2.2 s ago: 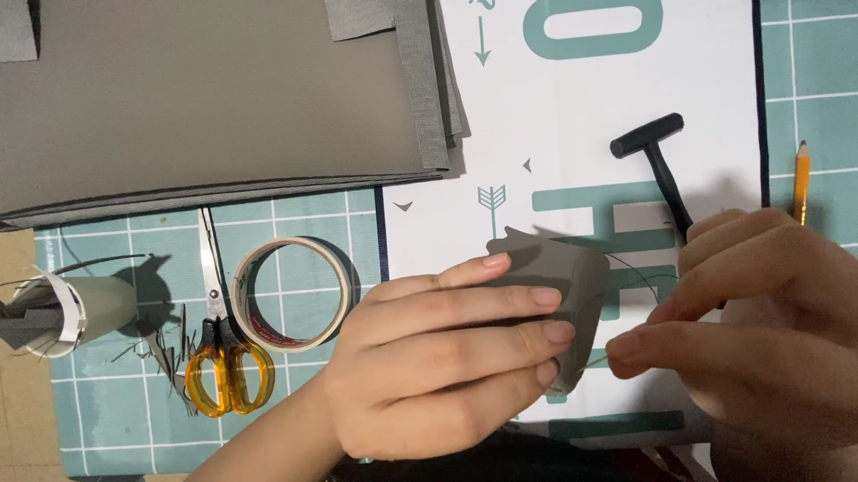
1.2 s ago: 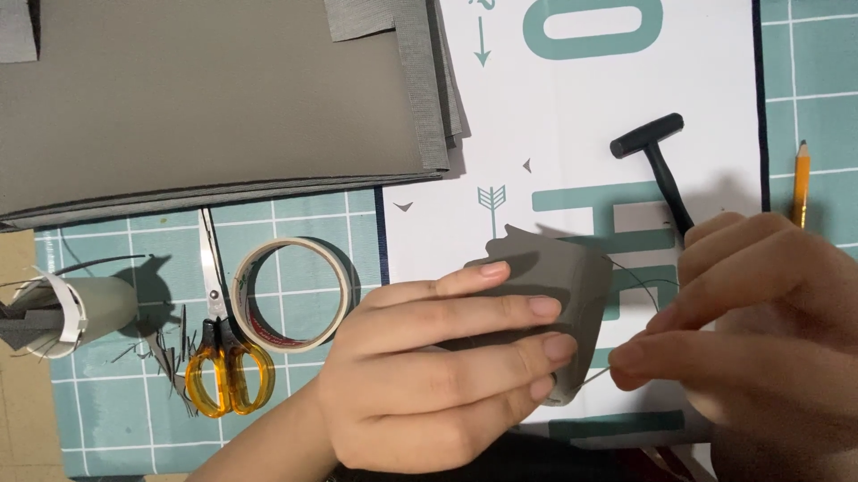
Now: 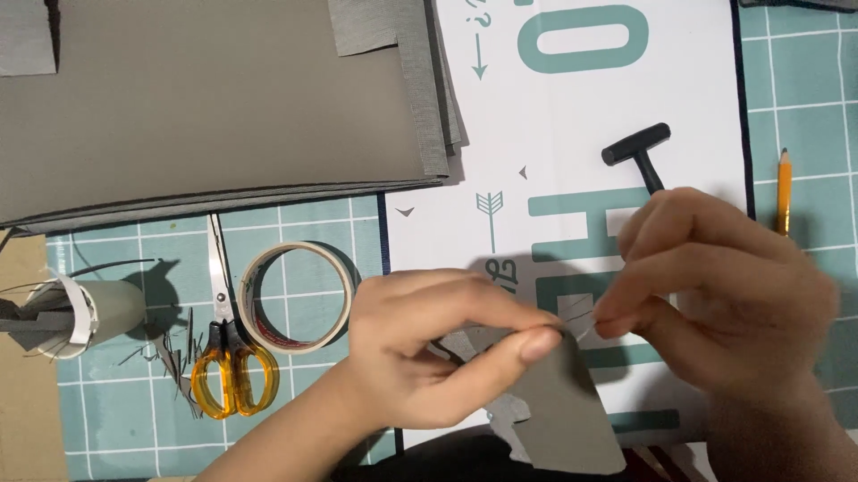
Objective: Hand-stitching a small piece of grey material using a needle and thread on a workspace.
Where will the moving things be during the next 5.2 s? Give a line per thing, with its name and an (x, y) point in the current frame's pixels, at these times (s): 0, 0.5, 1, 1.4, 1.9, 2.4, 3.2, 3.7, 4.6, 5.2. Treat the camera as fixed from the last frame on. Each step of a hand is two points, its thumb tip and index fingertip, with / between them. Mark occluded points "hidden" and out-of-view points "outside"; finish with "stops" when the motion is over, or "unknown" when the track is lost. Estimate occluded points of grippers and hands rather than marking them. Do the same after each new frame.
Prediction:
small grey material piece: (550, 399) (545, 386) (557, 387) (560, 373) (562, 396) (557, 399) (562, 366) (544, 334) (554, 309) (476, 225)
sewing needle with dark thread: (585, 316) (578, 314) (577, 316) (572, 314) (584, 320) (574, 324) (550, 269) (542, 257) (551, 253) (716, 259)
left hand: (549, 333)/(546, 328) (537, 312)/(530, 317) (542, 312)/(531, 317) (544, 317)/(530, 309) (545, 323)/(546, 312) (547, 322)/(545, 319) (533, 285)/(524, 299) (527, 267)/(518, 283) (529, 260)/(532, 263) (456, 214)/(446, 221)
right hand: (592, 304)/(600, 308) (586, 313)/(592, 301) (583, 313)/(583, 309) (580, 311)/(581, 310) (590, 314)/(595, 307) (580, 321)/(586, 325) (567, 282)/(556, 257) (570, 262)/(564, 234) (644, 241)/(648, 265) (802, 242)/(826, 291)

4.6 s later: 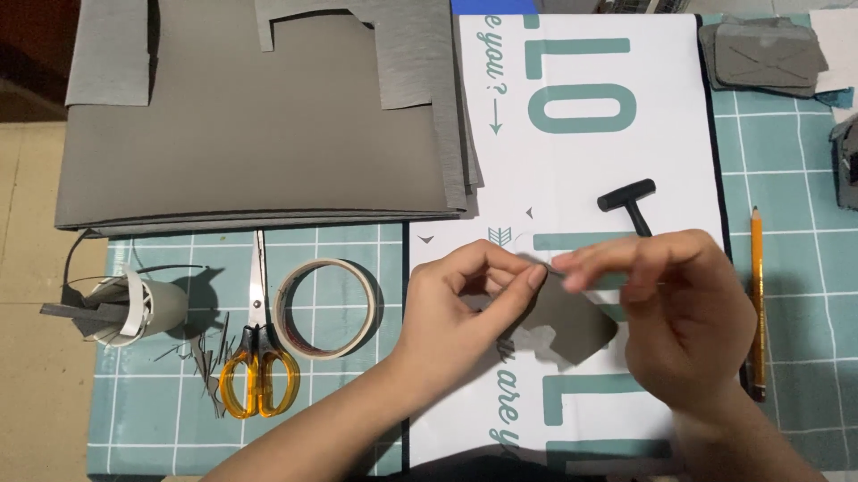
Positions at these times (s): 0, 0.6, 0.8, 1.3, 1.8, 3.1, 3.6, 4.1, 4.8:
small grey material piece: (556, 319) (496, 242) (493, 242) (528, 254) (520, 281) (542, 296) (544, 284) (555, 269) (563, 275)
sewing needle with dark thread: (555, 272) (688, 282) (679, 273) (640, 282) (538, 300) (558, 272) (554, 281) (552, 289) (557, 267)
left hand: (536, 276)/(539, 280) (481, 233)/(472, 238) (466, 223)/(464, 231) (491, 234)/(498, 226) (516, 251)/(526, 248) (527, 271)/(531, 252) (513, 272)/(531, 265) (523, 287)/(530, 272) (536, 286)/(550, 279)
right hand: (630, 265)/(633, 283) (752, 270)/(771, 307) (717, 271)/(741, 293) (680, 260)/(672, 257) (549, 310)/(538, 318) (560, 287)/(583, 279) (552, 295)/(570, 294) (553, 310)/(566, 292) (586, 275)/(581, 266)

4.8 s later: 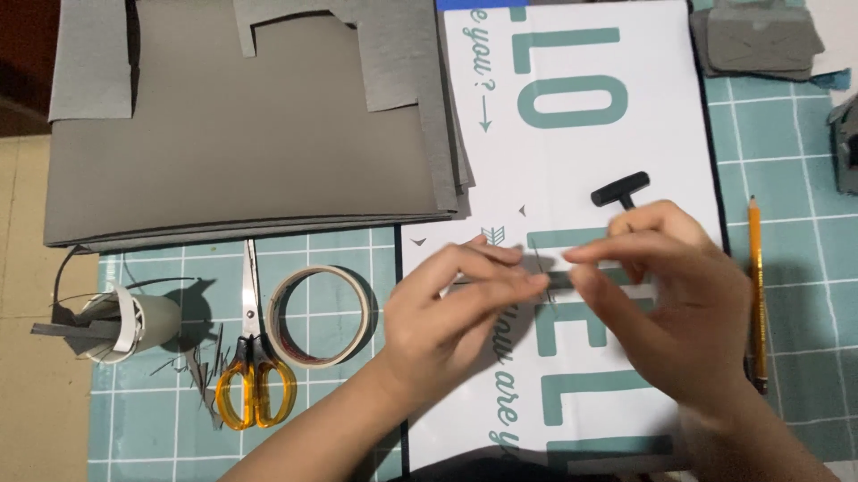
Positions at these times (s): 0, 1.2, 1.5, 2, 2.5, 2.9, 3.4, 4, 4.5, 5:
small grey material piece: (550, 280) (573, 344) (564, 331) (563, 324) (604, 401) (586, 368) (566, 325) (552, 329) (543, 298) (543, 290)
sewing needle with dark thread: (543, 272) (662, 160) (683, 154) (632, 187) (624, 215) (639, 391) (622, 325) (565, 291) (556, 290) (559, 315)
left hand: (523, 291)/(536, 284) (533, 287)/(538, 284) (516, 281)/(523, 277) (519, 274)/(527, 261) (540, 386)/(559, 400) (542, 413)/(544, 424) (536, 302)/(535, 277) (523, 289)/(529, 276) (534, 300)/(516, 291) (538, 329)/(530, 305)
right hand: (574, 278)/(569, 268) (642, 208)/(660, 188) (666, 184)/(672, 181) (634, 195)/(628, 199) (625, 232)/(618, 238) (644, 392)/(639, 406) (626, 320)/(637, 304) (581, 309)/(595, 295) (568, 308)/(583, 295) (559, 322)/(572, 310)

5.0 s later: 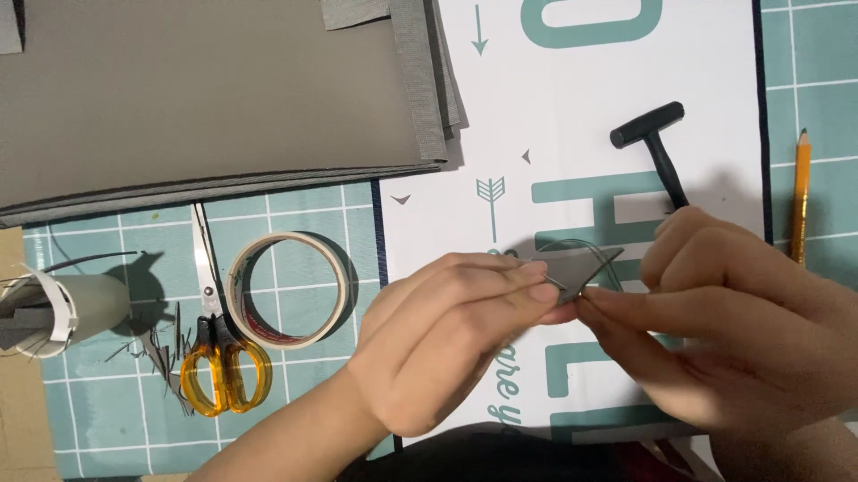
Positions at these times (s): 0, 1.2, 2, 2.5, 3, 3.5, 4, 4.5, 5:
small grey material piece: (563, 270) (557, 358) (555, 360) (551, 361) (604, 430) (602, 379) (548, 290) (563, 270) (529, 235)
sewing needle with dark thread: (578, 293) (603, 430) (606, 436) (598, 434) (594, 350) (560, 276) (555, 247) (629, 294) (627, 331)
left hand: (555, 322)/(546, 291) (567, 406)/(555, 433) (564, 406)/(564, 430) (559, 417)/(562, 429) (571, 357)/(557, 339) (543, 280)/(518, 289) (532, 234)/(520, 244) (521, 239)/(513, 246) (461, 188)/(453, 201)
right hand: (577, 301)/(596, 289) (635, 405)/(617, 404) (627, 426)/(622, 412) (634, 435)/(611, 409) (599, 309)/(600, 335) (588, 287)/(572, 286) (581, 266)/(570, 222) (634, 301)/(629, 339) (694, 392)/(727, 404)

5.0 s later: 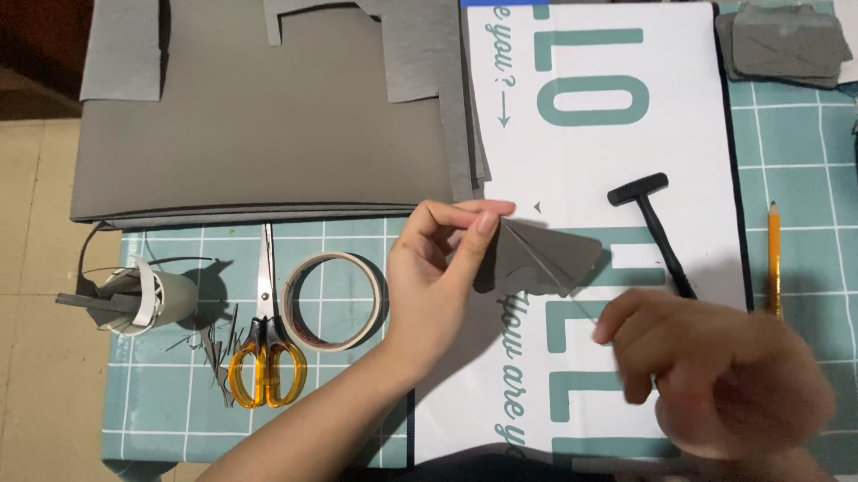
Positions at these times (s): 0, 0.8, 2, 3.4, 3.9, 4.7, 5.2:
small grey material piece: (536, 260) (534, 277) (545, 257) (571, 295) (582, 343) (586, 342) (576, 330)
sewing needle with dark thread: (610, 335) (548, 280) (552, 298) (587, 258) (635, 222) (746, 177) (747, 160)
left hand: (486, 221)/(480, 231) (511, 262)/(504, 268) (521, 283)/(529, 276) (557, 303)/(560, 300) (559, 316)/(579, 335) (545, 285)/(536, 286) (529, 266)/(525, 269)
right hand: (658, 379)/(687, 394) (553, 290)/(563, 293) (559, 316)/(572, 287) (576, 275)/(563, 290) (607, 249)/(606, 261) (729, 174)/(717, 189) (704, 243)/(724, 202)

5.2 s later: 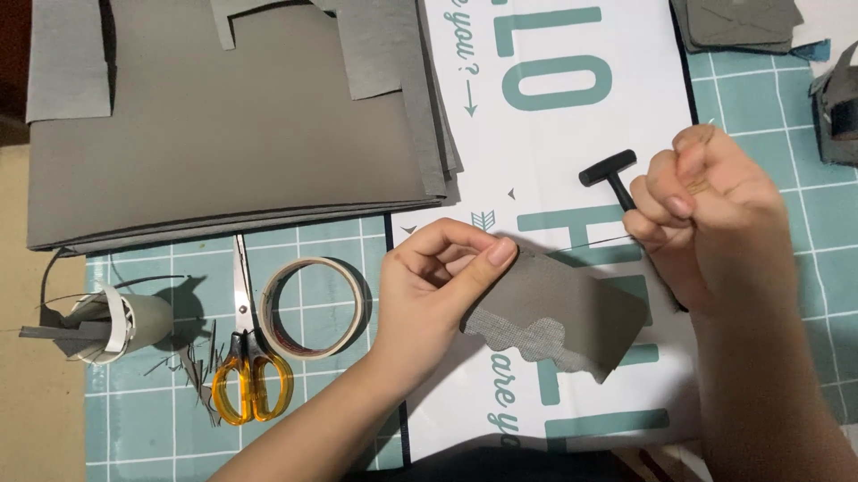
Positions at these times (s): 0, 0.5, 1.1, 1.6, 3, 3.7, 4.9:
small grey material piece: (555, 311) (533, 288) (529, 262) (524, 264) (598, 323) (543, 295) (537, 271)
sewing needle with dark thread: (708, 129) (582, 233) (592, 194) (595, 198) (730, 185) (588, 300) (551, 269)
left hand: (504, 251)/(501, 255) (492, 224)/(499, 235) (490, 223)/(497, 216) (480, 206)/(507, 211) (575, 406)/(598, 395) (529, 274)/(517, 247) (530, 277)/(511, 257)
right hand: (674, 214)/(688, 171) (537, 235)/(531, 256) (563, 209)/(550, 213) (552, 219)/(539, 227) (725, 194)/(710, 192) (611, 320)/(615, 296) (568, 290)/(569, 269)

